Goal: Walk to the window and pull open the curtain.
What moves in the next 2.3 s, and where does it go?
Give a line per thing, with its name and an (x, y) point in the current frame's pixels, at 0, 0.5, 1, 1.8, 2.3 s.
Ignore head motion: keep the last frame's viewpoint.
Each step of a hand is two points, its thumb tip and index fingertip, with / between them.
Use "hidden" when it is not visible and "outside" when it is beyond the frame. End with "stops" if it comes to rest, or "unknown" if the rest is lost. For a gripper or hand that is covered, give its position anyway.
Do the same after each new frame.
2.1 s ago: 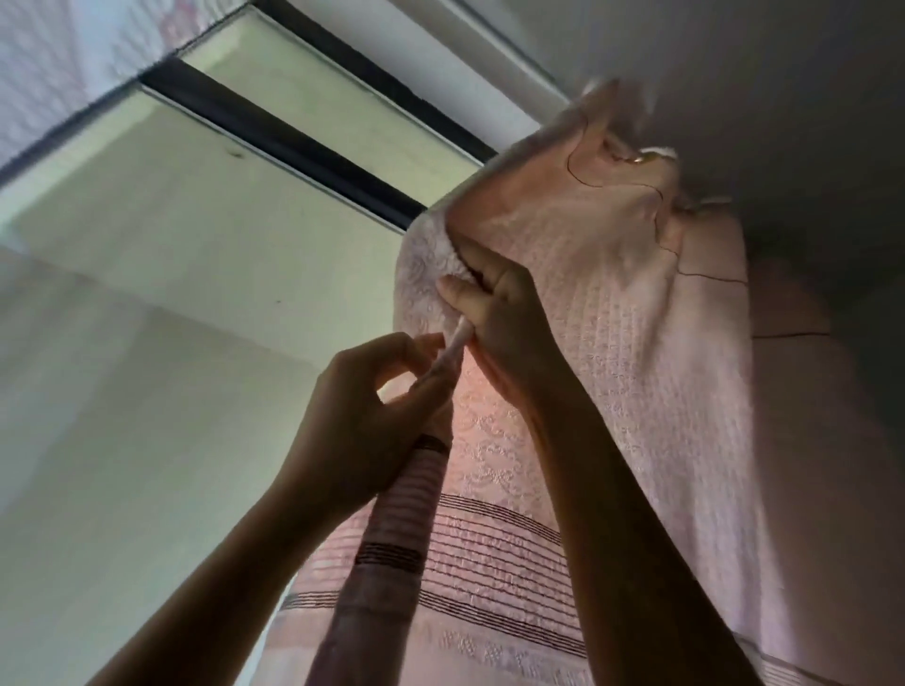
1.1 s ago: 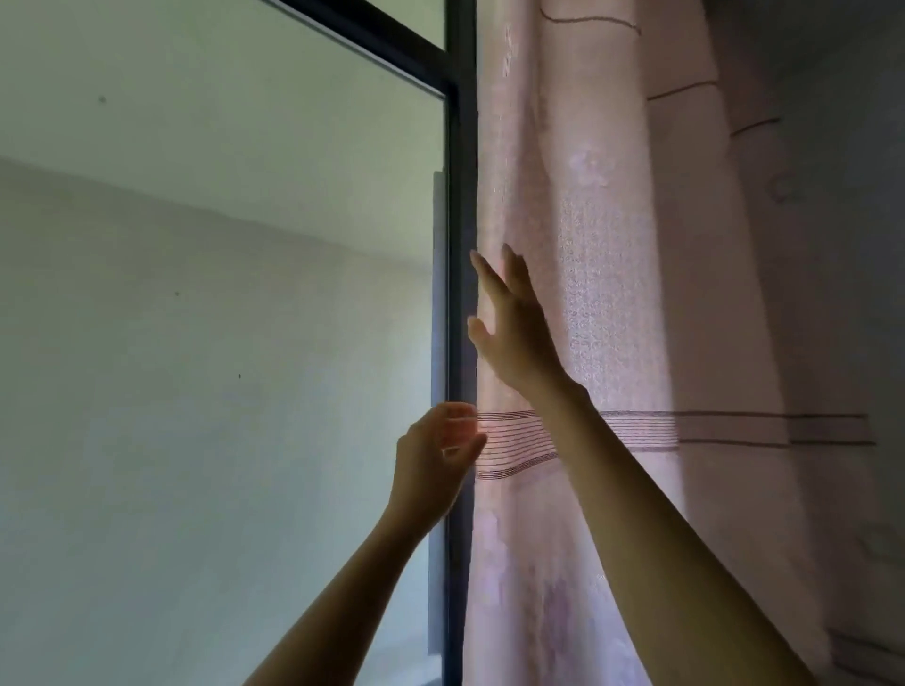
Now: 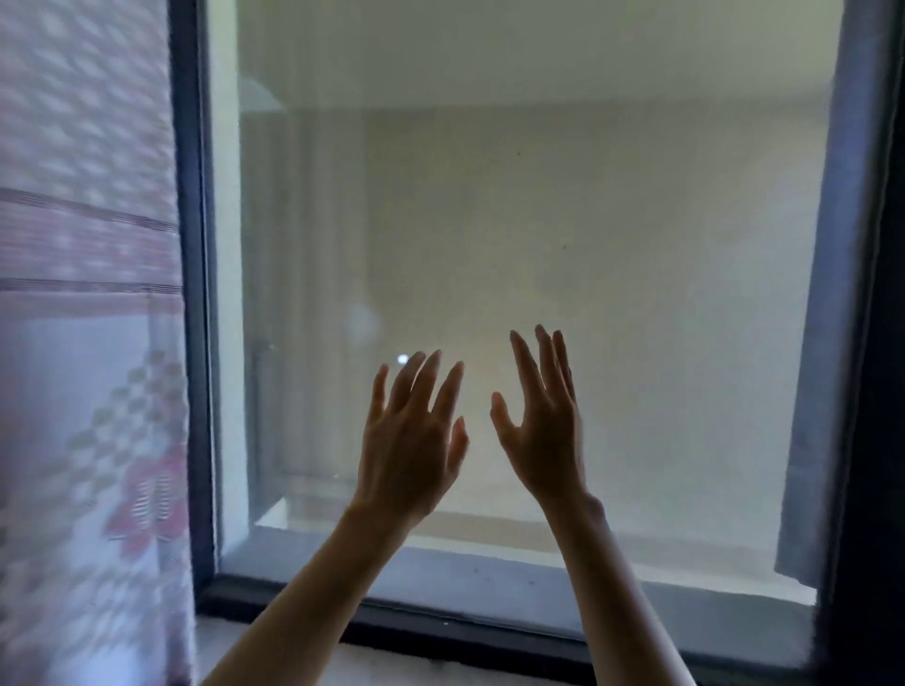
pink curtain panel with lattice pattern: (88, 325) (88, 325) (88, 325) outside outside
left hand: (460, 418)/(453, 368) (222, 371)/(211, 312) outside outside outside
right hand: (495, 388)/(515, 331) (248, 391)/(262, 326) outside/(23, 207) (36, 121)/(31, 106) (178, 46)/(188, 116)

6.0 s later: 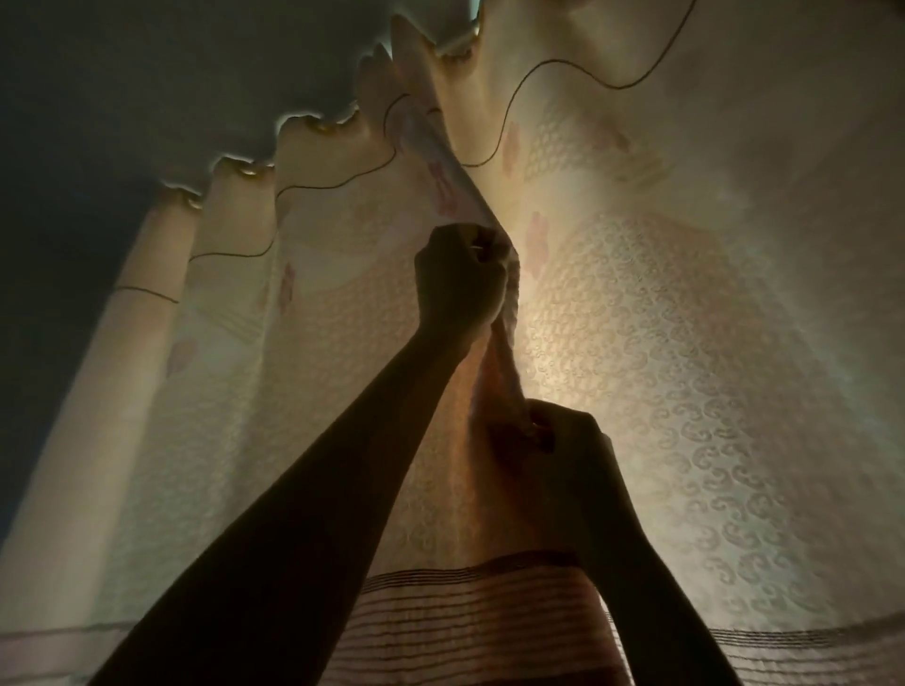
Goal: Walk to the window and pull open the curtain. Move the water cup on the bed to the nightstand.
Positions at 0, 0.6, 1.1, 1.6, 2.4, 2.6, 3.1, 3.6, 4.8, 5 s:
pink curtain panel with lattice pattern: (283, 368) (212, 483) (147, 652) outside outside stops
left hand: (499, 240)/(497, 241) (412, 413)/(404, 388) (352, 544)/(341, 512) outside/(287, 666) unknown
right hand: (488, 416)/(487, 440) (365, 568)/(368, 519) (319, 674)/(326, 615) outside unknown

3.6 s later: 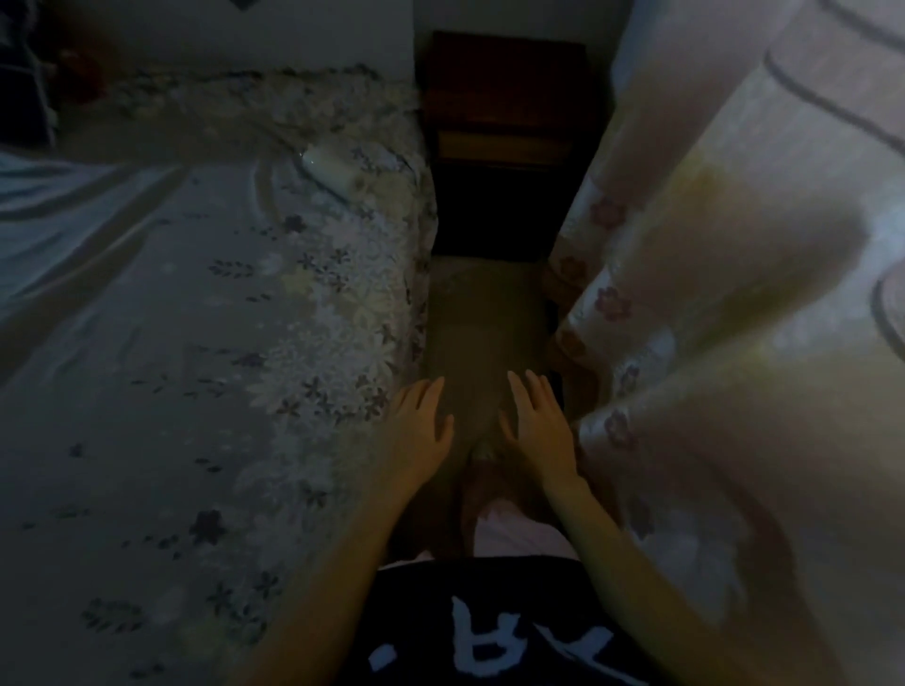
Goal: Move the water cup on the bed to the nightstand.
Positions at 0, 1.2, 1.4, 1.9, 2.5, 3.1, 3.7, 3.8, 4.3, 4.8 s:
white water cup with pink lid: (332, 171) (332, 171) (332, 171) (332, 167) (327, 161) (430, 54) (520, 31) stops
left hand: (449, 412)/(437, 375) (367, 152)/(345, 147) (357, 144)/(334, 144) (341, 162)/(321, 168) (344, 157)/(316, 164) (442, 59)/(419, 58) (520, 54)/(506, 41) (520, 56)/(507, 42) (513, 62)/(505, 47) (481, 72)/(467, 57)
right hand: (501, 407)/(513, 374) (423, 133)/(420, 116) (401, 124)/(393, 110) (347, 154)/(335, 153) (338, 161)/(336, 163) (435, 73)/(442, 63) (518, 50)/(531, 36) (517, 53)/(531, 42) (513, 56)/(531, 43) (508, 70)/(515, 59)

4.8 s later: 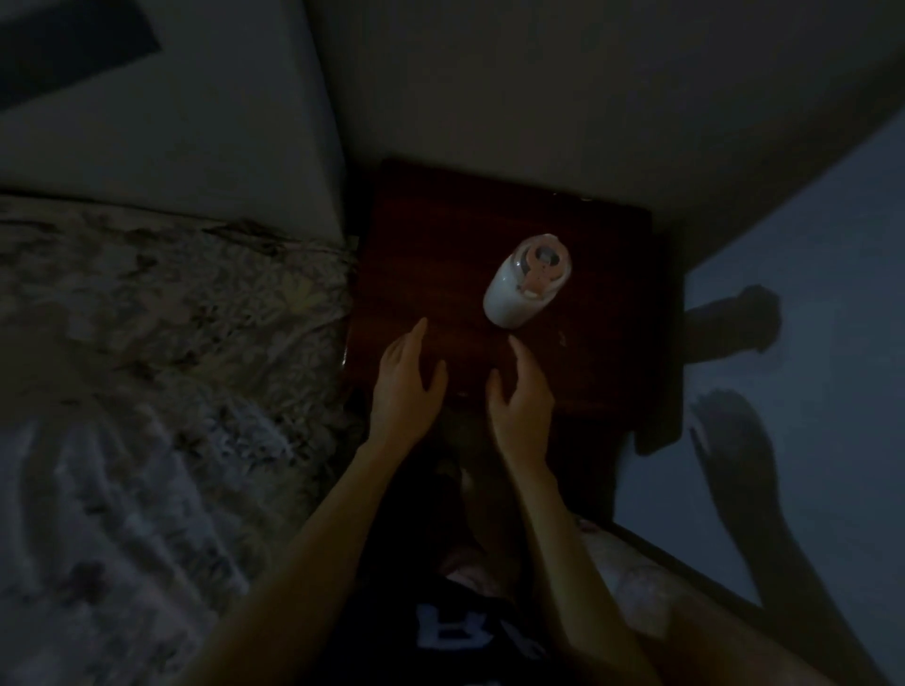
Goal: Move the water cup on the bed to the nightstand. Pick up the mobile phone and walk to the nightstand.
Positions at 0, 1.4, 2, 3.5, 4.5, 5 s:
left hand: (441, 358)/(418, 312) outside outside unknown
right hand: (493, 370)/(513, 334) outside outside unknown

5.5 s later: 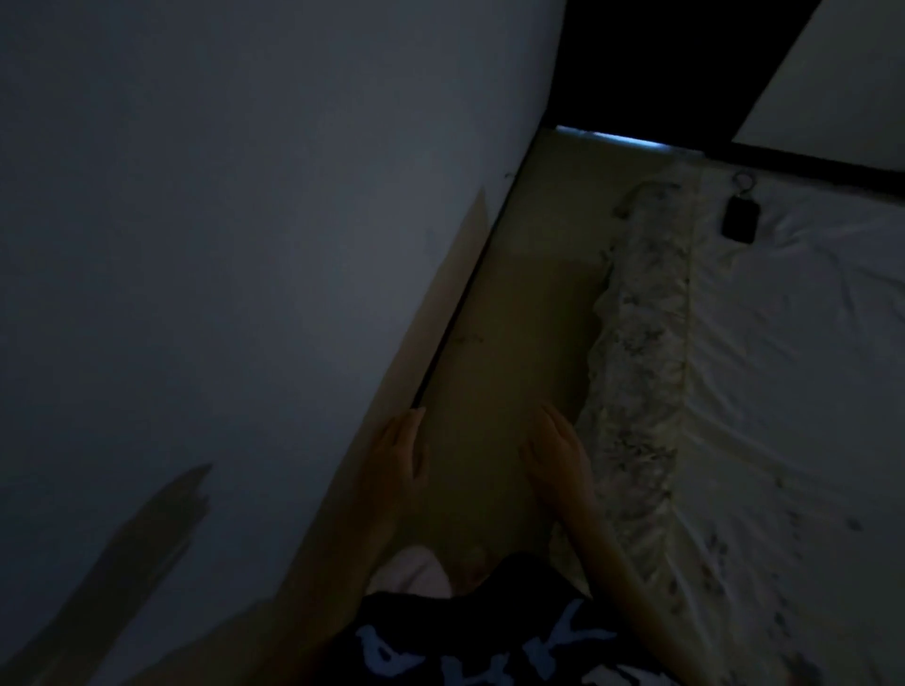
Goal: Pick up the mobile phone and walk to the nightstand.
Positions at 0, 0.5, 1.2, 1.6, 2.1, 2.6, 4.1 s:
left hand: (427, 444)/(416, 413) (510, 253)/(508, 235) (577, 117)/(569, 119) (612, 71)/(600, 77) (649, 24)/(653, 16) (732, 4)/outside (839, 133)/(833, 156)
right hand: (522, 440)/(529, 420) (577, 292)/(588, 270) (627, 145)/(634, 135) (645, 111)/(648, 102) (687, 45)/(694, 52) (757, 35)/(772, 33) (782, 155)/(776, 170)

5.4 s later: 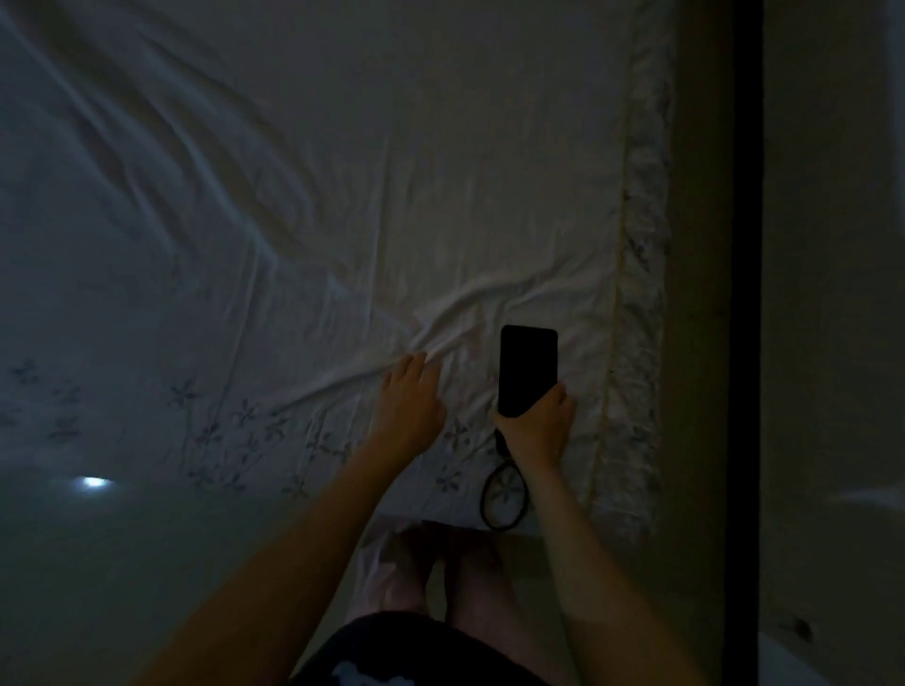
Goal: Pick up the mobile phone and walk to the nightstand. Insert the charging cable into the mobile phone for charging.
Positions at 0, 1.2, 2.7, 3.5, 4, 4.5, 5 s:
black mobile phone with wrist strap: (527, 385) (67, 677) outside outside outside outside outside
left hand: (434, 399)/(432, 362) outside outside outside outside outside outside
right hand: (490, 404)/(560, 382) outside/(89, 648) outside outside outside outside outside

